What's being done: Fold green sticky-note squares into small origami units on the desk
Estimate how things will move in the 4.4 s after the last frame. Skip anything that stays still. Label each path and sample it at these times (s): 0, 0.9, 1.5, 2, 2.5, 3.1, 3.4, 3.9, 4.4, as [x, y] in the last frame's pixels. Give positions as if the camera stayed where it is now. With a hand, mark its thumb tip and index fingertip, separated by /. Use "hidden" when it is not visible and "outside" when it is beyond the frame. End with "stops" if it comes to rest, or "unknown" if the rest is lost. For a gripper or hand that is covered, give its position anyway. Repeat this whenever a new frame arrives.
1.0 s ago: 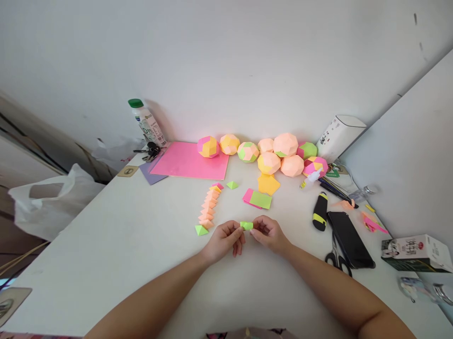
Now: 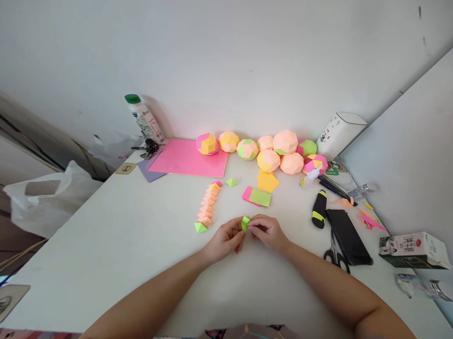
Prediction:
left hand: [246, 231]/[251, 220] [247, 237]/[250, 219] [249, 232]/[248, 220] [246, 225]/[239, 233] [245, 230]/[248, 220] [245, 227]/[247, 216] [247, 233]/[250, 219] stops
right hand: [249, 228]/[247, 229] [251, 236]/[252, 237] [250, 228]/[252, 227] [250, 236]/[247, 233] [248, 235]/[245, 237] [249, 231]/[247, 233] [249, 230]/[249, 233] [248, 233]/[253, 234] [253, 233]/[257, 235]

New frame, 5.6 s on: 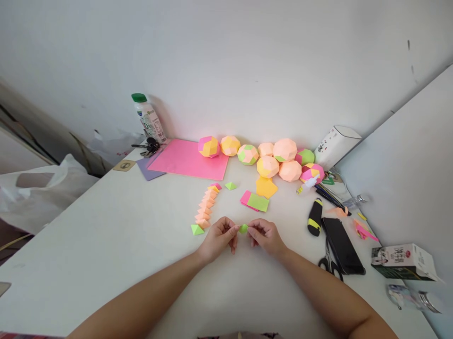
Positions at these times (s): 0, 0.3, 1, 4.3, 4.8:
folded green origami unit: [243, 229] [245, 225] [231, 186] stops
left hand: [239, 224]/[233, 230] [242, 231]/[232, 251] [247, 242]/[237, 264] [229, 266]/[220, 279] [243, 258]/[246, 265]
right hand: [249, 228]/[249, 231] [251, 225]/[252, 228] [239, 188]/[237, 190] [222, 288]/[217, 286] [228, 275]/[219, 276]

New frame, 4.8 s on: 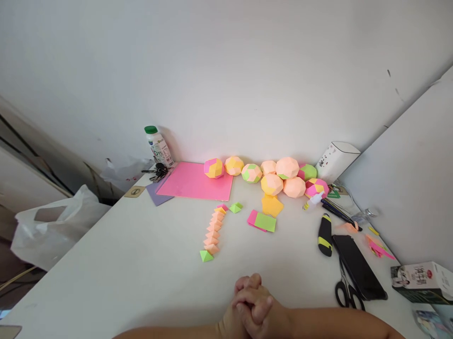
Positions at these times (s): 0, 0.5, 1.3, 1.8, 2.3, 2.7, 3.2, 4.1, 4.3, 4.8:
green sticky-note square: [265, 222] [265, 222] [265, 222] [264, 224] [264, 224] [263, 226] [263, 227] [261, 257] stops
left hand: [253, 285]/[257, 292] [257, 268]/[259, 253] unknown
right hand: [240, 309]/[232, 310] [255, 255]/[257, 231] [269, 231]/[264, 230] [267, 231]/[265, 233] [267, 232]/[266, 236] [264, 232]/[267, 239] [263, 234]/[265, 236] [267, 264]/[267, 265] [267, 259]/[270, 265] [267, 258]/[270, 260]

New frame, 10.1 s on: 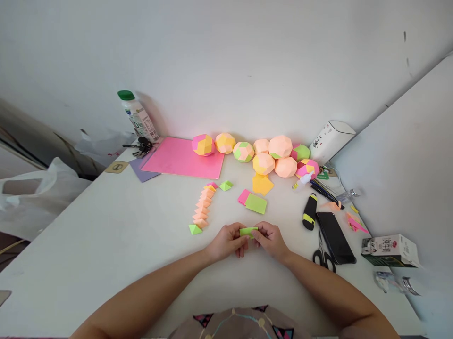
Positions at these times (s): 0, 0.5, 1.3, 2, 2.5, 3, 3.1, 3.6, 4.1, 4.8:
left hand: [251, 236]/[249, 237] [253, 236]/[247, 239] [251, 239]/[247, 243] [248, 237]/[243, 239] [248, 243]/[247, 242] [251, 236]/[247, 237] [251, 236]/[246, 240] [244, 227]/[244, 231] [248, 229]/[247, 233] [251, 231]/[248, 237]
right hand: [252, 231]/[254, 235] [253, 231]/[255, 235] [251, 241]/[253, 242] [255, 234]/[256, 232] [253, 236]/[254, 241] [254, 232]/[257, 237] [254, 233]/[256, 238] [254, 234]/[255, 239] [252, 238]/[249, 230] [256, 230]/[256, 229]

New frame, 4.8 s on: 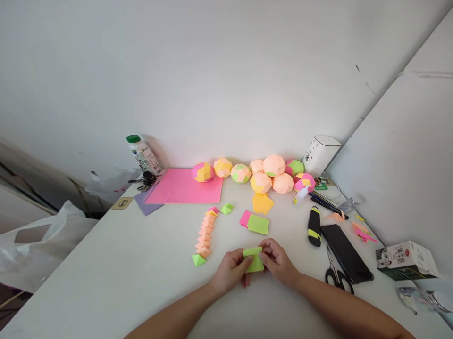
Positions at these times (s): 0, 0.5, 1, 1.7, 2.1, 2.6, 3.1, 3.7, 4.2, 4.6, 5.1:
left hand: [254, 255]/[253, 262] [251, 250]/[249, 259] [256, 258]/[253, 262] [252, 253]/[252, 263] [252, 255]/[250, 267] [254, 260]/[253, 266] [256, 261]/[252, 266] [254, 264]/[248, 267] [252, 269]/[247, 267] [256, 268]/[250, 267] [254, 261]/[247, 263]
right hand: [259, 253]/[260, 251] [255, 267]/[252, 261] [256, 257]/[258, 261] [255, 259]/[256, 262] [254, 259]/[259, 265] [254, 257]/[259, 263] [255, 256]/[259, 263] [255, 260]/[257, 265] [259, 265]/[261, 264] [255, 265]/[258, 266] [257, 258]/[263, 261]

